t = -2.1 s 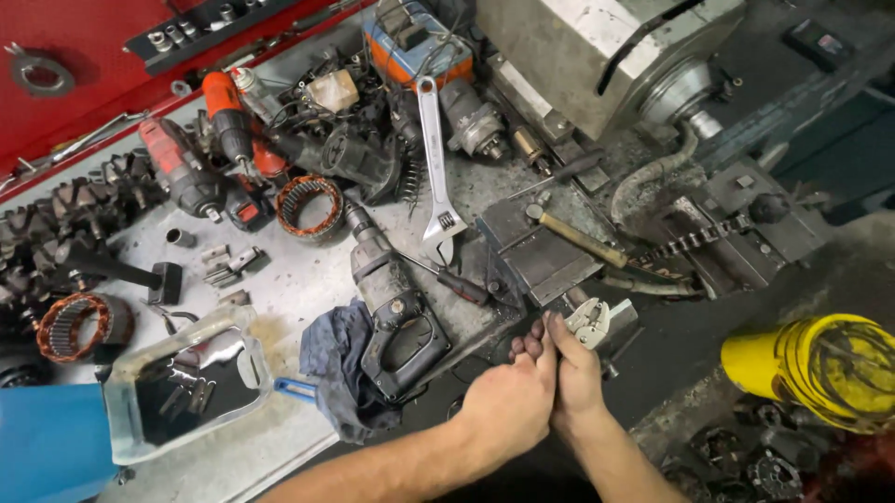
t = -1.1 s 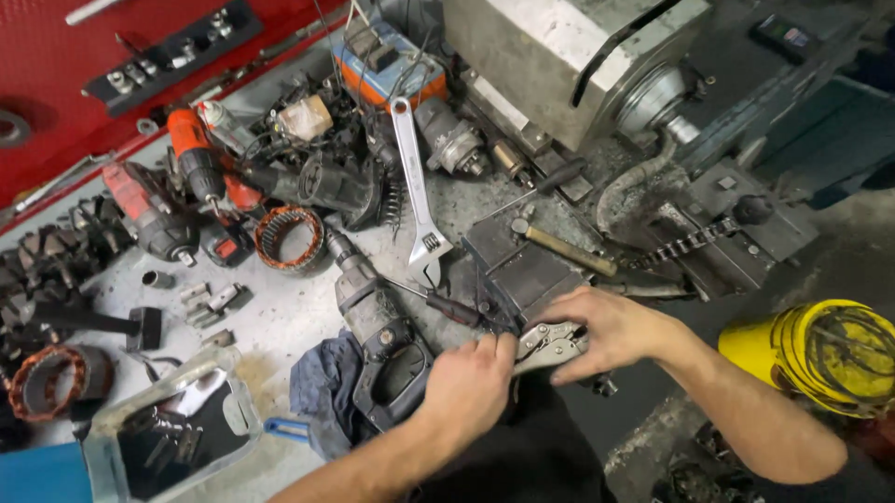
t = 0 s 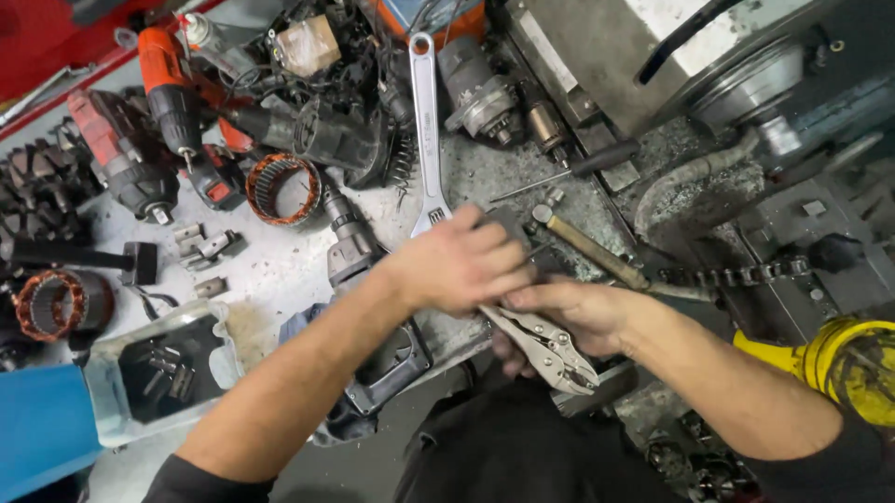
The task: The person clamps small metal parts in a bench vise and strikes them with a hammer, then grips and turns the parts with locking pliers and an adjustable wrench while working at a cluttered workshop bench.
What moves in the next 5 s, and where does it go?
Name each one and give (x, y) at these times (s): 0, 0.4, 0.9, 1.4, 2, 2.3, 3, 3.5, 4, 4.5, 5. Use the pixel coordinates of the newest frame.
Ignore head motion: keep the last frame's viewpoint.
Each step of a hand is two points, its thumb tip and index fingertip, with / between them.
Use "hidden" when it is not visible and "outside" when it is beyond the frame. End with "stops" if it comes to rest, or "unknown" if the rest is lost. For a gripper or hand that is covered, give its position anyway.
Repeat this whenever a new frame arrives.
silver locking pliers: (538, 344) (541, 322) (570, 290) (602, 291) (595, 299) (609, 284) (704, 330) (709, 354) (678, 374) (669, 366) (666, 382)
left hand: (496, 297)/(525, 272) (476, 239)/(473, 210) (599, 164)/(588, 180) (629, 140)/(649, 182) (532, 188)/(569, 182) (647, 331)/(576, 274) (676, 376)/(673, 309) (685, 397)/(697, 317) (715, 377)/(689, 340) (720, 363)/(711, 345) (720, 403)/(720, 391)
right hand: (509, 307)/(492, 326) (510, 340)/(502, 334) (543, 305)/(538, 288) (605, 265)/(597, 270) (601, 242)/(571, 239) (626, 254)/(583, 242) (735, 326)/(722, 267) (740, 340)/(736, 288) (766, 355)/(731, 311) (844, 316)/(794, 304) (759, 412)/(744, 392)

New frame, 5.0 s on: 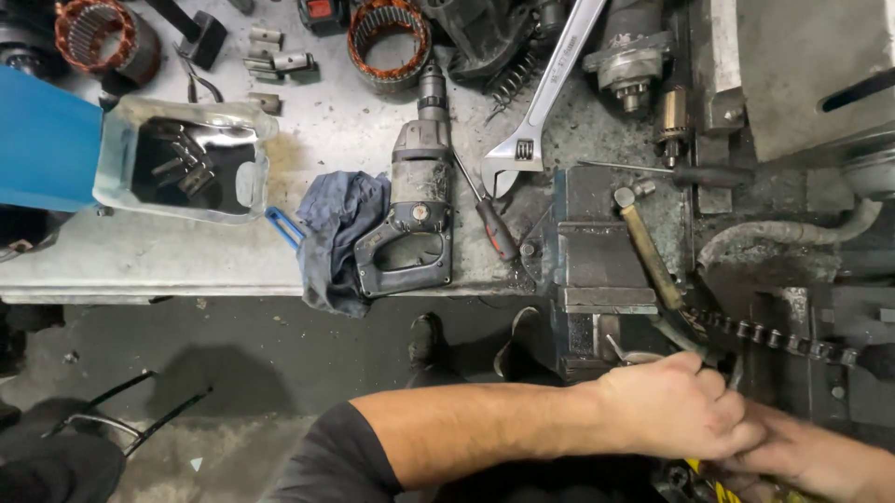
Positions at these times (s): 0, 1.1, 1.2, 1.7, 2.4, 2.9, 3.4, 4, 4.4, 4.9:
silver locking pliers: (678, 391) (570, 431) (572, 428) outside (653, 201) (646, 191) stops
large silver adjustable wrench: (557, 73) (557, 73) (557, 73) (557, 73) (555, 94) (544, 72) (504, 398) outside outside outside
small thin metal part: hidden hidden hidden (599, 364) hidden hidden hidden hidden outside (630, 438)
left hand: (721, 433)/(727, 423) (591, 404)/(659, 415) (575, 387)/(636, 345) (588, 370)/(615, 352) (519, 204)/(504, 183) (546, 141)/(517, 137) (602, 413)/(609, 501) outside outside (627, 478)/(680, 450)
right hand: (724, 467)/(717, 446) (561, 436)/(538, 452) (564, 444)/(535, 448) outside/(685, 487) (663, 234)/(686, 204) (698, 332)/(721, 292) (663, 380)/(674, 335) (599, 502)/(591, 479) outside (614, 477)/(596, 469)

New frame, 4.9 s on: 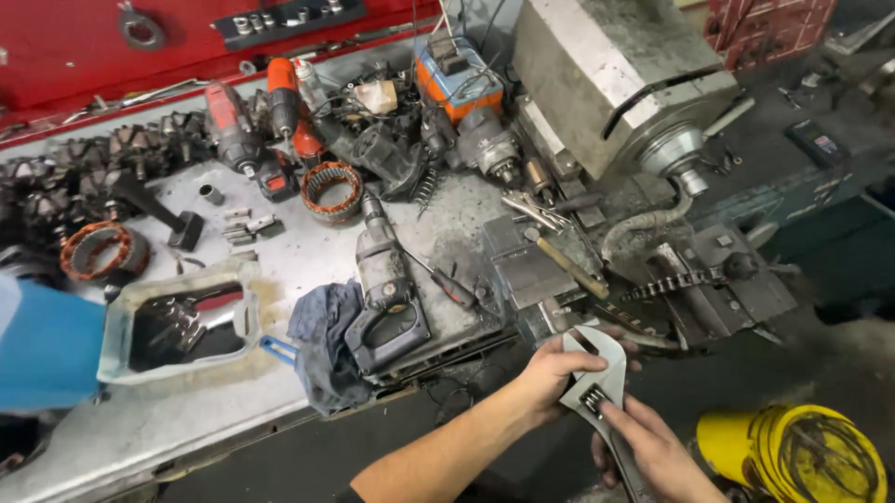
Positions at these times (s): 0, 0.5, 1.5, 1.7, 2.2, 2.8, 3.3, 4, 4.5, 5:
large silver adjustable wrench: (621, 454) (593, 417) (591, 407) (591, 408) (594, 406) (610, 392) (611, 385) (599, 373) stops
small thin metal part: (585, 342) (571, 322) (571, 322) (571, 321) (570, 322) (560, 323) stops
left hand: (596, 369)/(620, 335) (595, 345)/(613, 322) (600, 348)/(612, 320) (603, 349)/(610, 321) (606, 346)/(610, 318) (603, 339)/(601, 312) (601, 336)/(599, 308) (599, 336)/(600, 308) (600, 332)/(598, 316) (605, 334)/(602, 321)
right hand: (606, 405)/(594, 414) (593, 393)/(588, 411) (603, 394)/(592, 403) (599, 392)/(596, 412) (602, 385)/(600, 403) (611, 380)/(615, 394) (612, 377)/(619, 394) (616, 376)/(618, 392) (624, 378)/(623, 387) (639, 391)/(626, 397)

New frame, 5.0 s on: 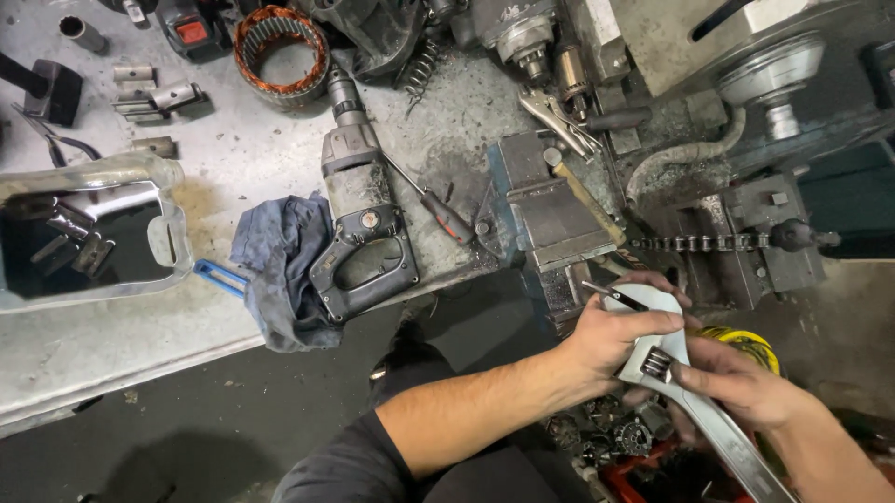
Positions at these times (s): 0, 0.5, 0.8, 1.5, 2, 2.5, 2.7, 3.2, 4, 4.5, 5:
large silver adjustable wrench: (709, 419) (681, 438) (639, 441) (618, 447) (617, 442) (616, 440) (617, 440) (603, 437) (595, 438) (598, 440) (590, 428)
left hand: (675, 321)/(670, 300) (668, 329)/(670, 297) (648, 337)/(663, 304) (643, 344)/(660, 313) (632, 344)/(667, 313) (599, 313)/(669, 302) (607, 310)/(672, 303) (612, 312)/(657, 310) (604, 281)/(650, 316) outside outside
right hand: (678, 370)/(654, 365) (648, 369)/(639, 383) (624, 370)/(620, 388) (611, 378)/(601, 385) (611, 374)/(600, 382) (609, 368)/(593, 372) (616, 367)/(594, 371) (600, 368)/(579, 371) (597, 374)/(573, 366) (605, 352)/(585, 357) (605, 342)/(578, 330)

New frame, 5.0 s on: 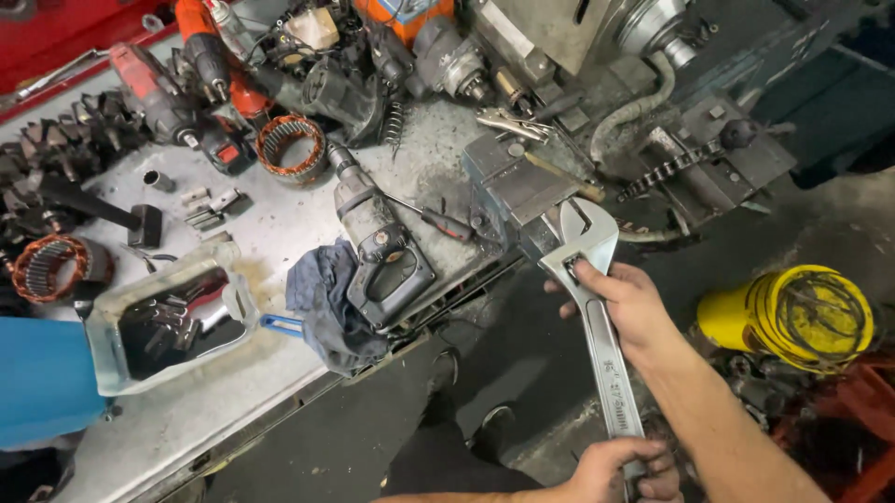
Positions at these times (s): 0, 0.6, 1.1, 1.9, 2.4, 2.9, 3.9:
large silver adjustable wrench: (604, 349) (554, 357) (494, 347) (446, 241) (441, 232) (437, 226) (472, 114)
left hand: (657, 450)/(641, 471) (570, 479)/(566, 482) (471, 479)/(463, 465) unknown
right hand: (581, 262)/(560, 265) (556, 285)/(544, 307) (530, 263)/(513, 296) (406, 286)/(389, 237) unknown

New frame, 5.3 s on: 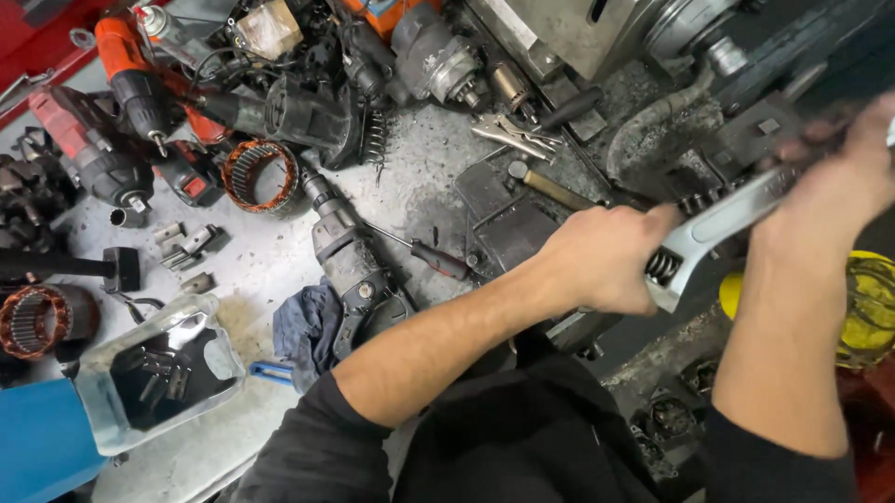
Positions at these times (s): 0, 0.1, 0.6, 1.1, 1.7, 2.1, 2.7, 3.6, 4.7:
large silver adjustable wrench: (741, 210) (748, 226) (751, 281) (755, 281) (836, 378) (674, 390) outside (444, 486) (399, 268)
small thin metal part: hidden hidden (581, 317) (563, 294) (585, 385) (458, 396) (287, 455) (207, 421) (321, 417)
left hand: (655, 302)/(655, 231) (647, 314)/(666, 239) (562, 336)/(562, 303) (562, 315)/(561, 296) (569, 412)/(561, 395) (438, 409)/(439, 392) (260, 436)/(255, 430) (202, 438)/(189, 408) (313, 433)/(321, 420)
right hand: (885, 117)/(836, 133) outside/(855, 155) outside/(888, 231) outside (602, 351)/(595, 345) (471, 384)/(467, 373) outside/(491, 497) (401, 426)/(405, 369) (349, 197)/(383, 179)

